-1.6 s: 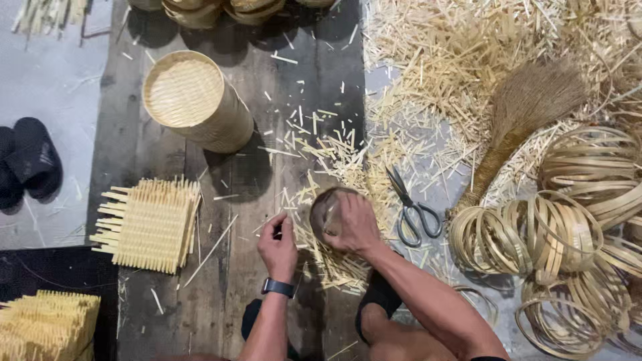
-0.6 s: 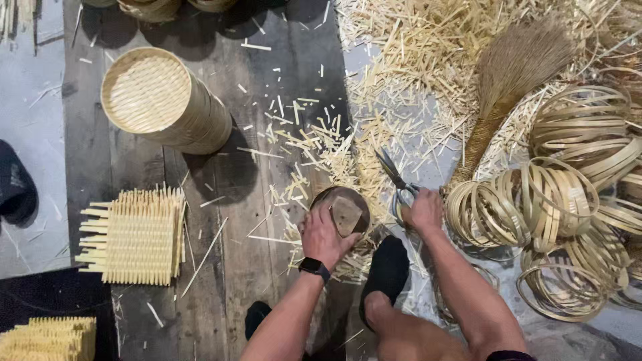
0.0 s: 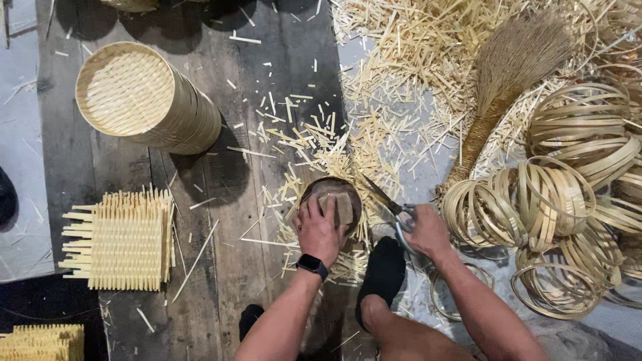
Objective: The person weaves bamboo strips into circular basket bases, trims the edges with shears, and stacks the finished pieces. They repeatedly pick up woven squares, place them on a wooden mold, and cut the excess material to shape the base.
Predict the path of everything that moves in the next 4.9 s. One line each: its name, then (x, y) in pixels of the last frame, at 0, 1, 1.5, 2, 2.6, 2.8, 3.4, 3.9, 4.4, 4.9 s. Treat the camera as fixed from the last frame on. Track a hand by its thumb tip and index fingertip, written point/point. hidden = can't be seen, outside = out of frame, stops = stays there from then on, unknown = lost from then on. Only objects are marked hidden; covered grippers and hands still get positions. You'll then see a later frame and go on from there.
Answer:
metal shears: (398, 211) (384, 201) (374, 196) (367, 196) (373, 197) (375, 198) (364, 196) (366, 199) (368, 197) (371, 205)
round wooden mold: (334, 206) (331, 206) (324, 203) (325, 207) (324, 210) (325, 209) (323, 211) (322, 214) stops
round woven basket base: (331, 206) (329, 206) (322, 204) (323, 206) (323, 208) (324, 208) (322, 209) (320, 212) stops
left hand: (343, 228)/(330, 196) (342, 233)/(339, 198) (340, 220)/(314, 190) (329, 231)/(326, 196) (317, 228)/(323, 193) (315, 228)/(329, 195) (332, 234)/(311, 190) (321, 242)/(323, 193) (329, 241)/(327, 196) (316, 245)/(336, 209)
right hand: (396, 224)/(415, 215) (392, 205)/(405, 197) (379, 206)/(394, 198) (375, 206)/(390, 197) (386, 203)/(392, 194) (378, 209)/(394, 197) (372, 207)/(384, 196) (379, 205)/(388, 202) (373, 208)/(389, 201) (381, 222)/(389, 210)

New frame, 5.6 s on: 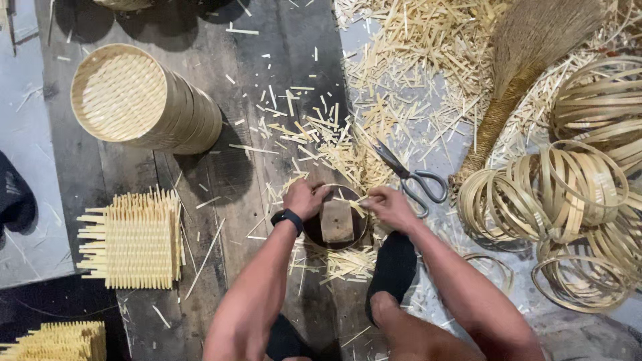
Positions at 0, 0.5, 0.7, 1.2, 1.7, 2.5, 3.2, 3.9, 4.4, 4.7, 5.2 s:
round wooden mold: (336, 218) (336, 218) (336, 218) (334, 218) (331, 211) (340, 212) (340, 208) (339, 213) (323, 211) stops
round woven basket base: (336, 216) (334, 218) (333, 220) (335, 219) (331, 211) (334, 195) (280, 196) (286, 198) (314, 200) (321, 191) (106, 69)
left hand: (328, 189)/(322, 185) (330, 188)/(325, 185) (305, 196)/(299, 200) (305, 211)/(299, 213) (322, 234)/(322, 245) (326, 207)/(323, 198) (245, 172)/(251, 198) (245, 168)/(260, 177) (295, 172)/(285, 165) (329, 235)/(333, 218) (136, 124)/(139, 119)
right hand: (362, 204)/(367, 195) (357, 204)/(362, 206) (394, 177)/(392, 177) (360, 212)/(364, 214) (355, 218)/(354, 226) (336, 222)/(340, 198) (356, 221)/(349, 202) (356, 211)/(353, 209) (367, 230)/(364, 226) stops

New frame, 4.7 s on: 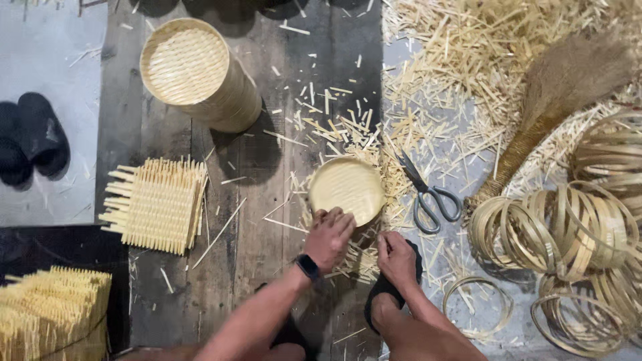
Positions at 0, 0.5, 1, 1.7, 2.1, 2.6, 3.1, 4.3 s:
round woven basket base: (346, 193) (177, 48) (179, 58) (174, 51) stops
woven bamboo square: (159, 205) (159, 205) (159, 205) (161, 200) (158, 198) (190, 177) (210, 162) (350, 193)
woven bamboo square: hidden hidden hidden hidden hidden (191, 183) (254, 194) (254, 194)
left hand: (348, 236)/(354, 219) (200, 98)/(204, 95) (200, 106)/(204, 101) (191, 220)/(172, 218) (189, 223)/(183, 223) (176, 187)/(176, 200) (203, 196)/(204, 199) (318, 199)/(313, 199)
right hand: (381, 236)/(381, 236) (382, 237)/(383, 236) (382, 236)/(383, 235) (379, 237)/(382, 236) (379, 235)/(382, 233) (382, 228)/(385, 226) (385, 222)/(385, 224) (381, 199)/(388, 193)

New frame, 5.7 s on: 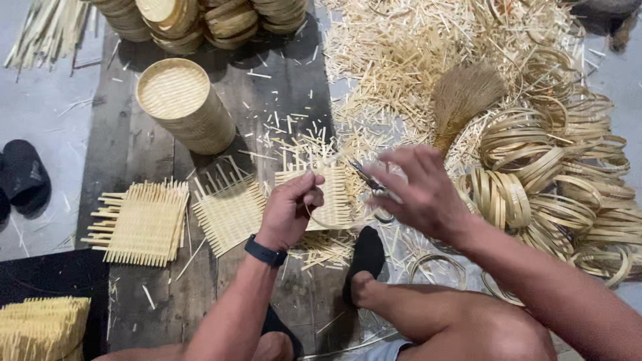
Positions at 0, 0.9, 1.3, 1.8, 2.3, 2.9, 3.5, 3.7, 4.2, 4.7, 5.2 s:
bamboo hoop: (339, 209) (318, 269) (308, 220) (306, 222) (312, 221) (310, 205) stops
left hand: (308, 173)/(321, 183) (280, 185)/(301, 215) (257, 176)/(263, 189) (270, 183)/(267, 192) (280, 186)/(275, 202) (283, 203)/(279, 196) (284, 202)/(279, 199) (285, 203)/(280, 201) (286, 204)/(281, 203) (300, 177)/(296, 176) (308, 179)/(305, 178)
right hand: (367, 202)/(368, 168) (284, 225)/(296, 208) (355, 168)/(341, 188) (336, 181)/(350, 202) (337, 180)/(339, 200) (335, 198)/(337, 189) (335, 196)/(338, 190) (336, 196)/(339, 191) (338, 199)/(342, 194) (314, 221)/(316, 235) (313, 230)/(315, 242)

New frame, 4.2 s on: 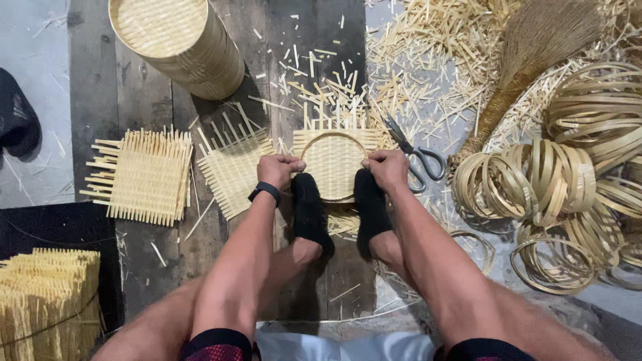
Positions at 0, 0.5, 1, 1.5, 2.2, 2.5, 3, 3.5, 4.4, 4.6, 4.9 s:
round wooden mold: hidden hidden hidden hidden hidden hidden hidden (334, 201) (330, 173) (333, 177) (344, 179)
woven bamboo square: (335, 161) (335, 161) (335, 161) (335, 161) (325, 178) (323, 174) (324, 180) (331, 208) (331, 176) (335, 177) (344, 179)
bamboo hoop: (333, 166) (336, 168) (335, 169) (333, 168) (324, 175) (323, 172) (324, 179) (334, 202) (334, 171) (337, 173) (344, 177)
left hand: (302, 165)/(296, 162) (321, 138)/(316, 135) (331, 138)/(326, 137) (330, 134)/(324, 130) (326, 144)/(322, 139) (290, 157)/(285, 161) (280, 171)/(282, 172) (260, 221)/(261, 218) (274, 197)/(272, 192) (280, 190)/(277, 187) (338, 196)/(317, 171)
right hand: (366, 163)/(371, 157) (335, 191)/(336, 207) (333, 198)/(333, 212) (335, 196)/(336, 211) (335, 135)/(337, 140) (296, 146)/(314, 149) (313, 161)/(323, 142) (338, 232)/(333, 227) (323, 190)/(336, 150) (320, 193)/(336, 154) (391, 163)/(407, 149)

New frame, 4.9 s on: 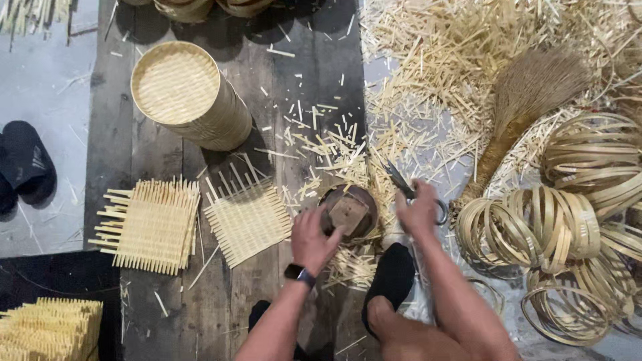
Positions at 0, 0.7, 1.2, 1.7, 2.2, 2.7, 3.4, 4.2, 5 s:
metal shears: (409, 195) (415, 233) (401, 215) (402, 211) (398, 211) (391, 210) (381, 210) (377, 209) (401, 205)
round wooden mold: (347, 213) (346, 202) (347, 205) (350, 210) (343, 210) (341, 211) stops
woven bamboo square: (347, 213) (346, 201) (347, 205) (350, 210) (343, 210) (341, 210) stops
bamboo hoop: (347, 211) (346, 201) (347, 204) (350, 209) (343, 209) (341, 210) stops
left hand: (342, 229)/(321, 205) (363, 216)/(330, 196) (361, 224)/(335, 199) (354, 232)/(345, 197) (362, 231)/(332, 194) (356, 234)/(339, 192) (343, 229)/(330, 197) (351, 232)/(337, 200) (346, 237)/(333, 196)
right hand: (393, 195)/(409, 182) (408, 241)/(422, 227) (408, 219)/(420, 216) (407, 221)/(422, 207) (399, 221)/(419, 205) (396, 217)/(413, 205) (391, 216)/(403, 212) (380, 215)/(396, 207) (401, 213)/(416, 203)

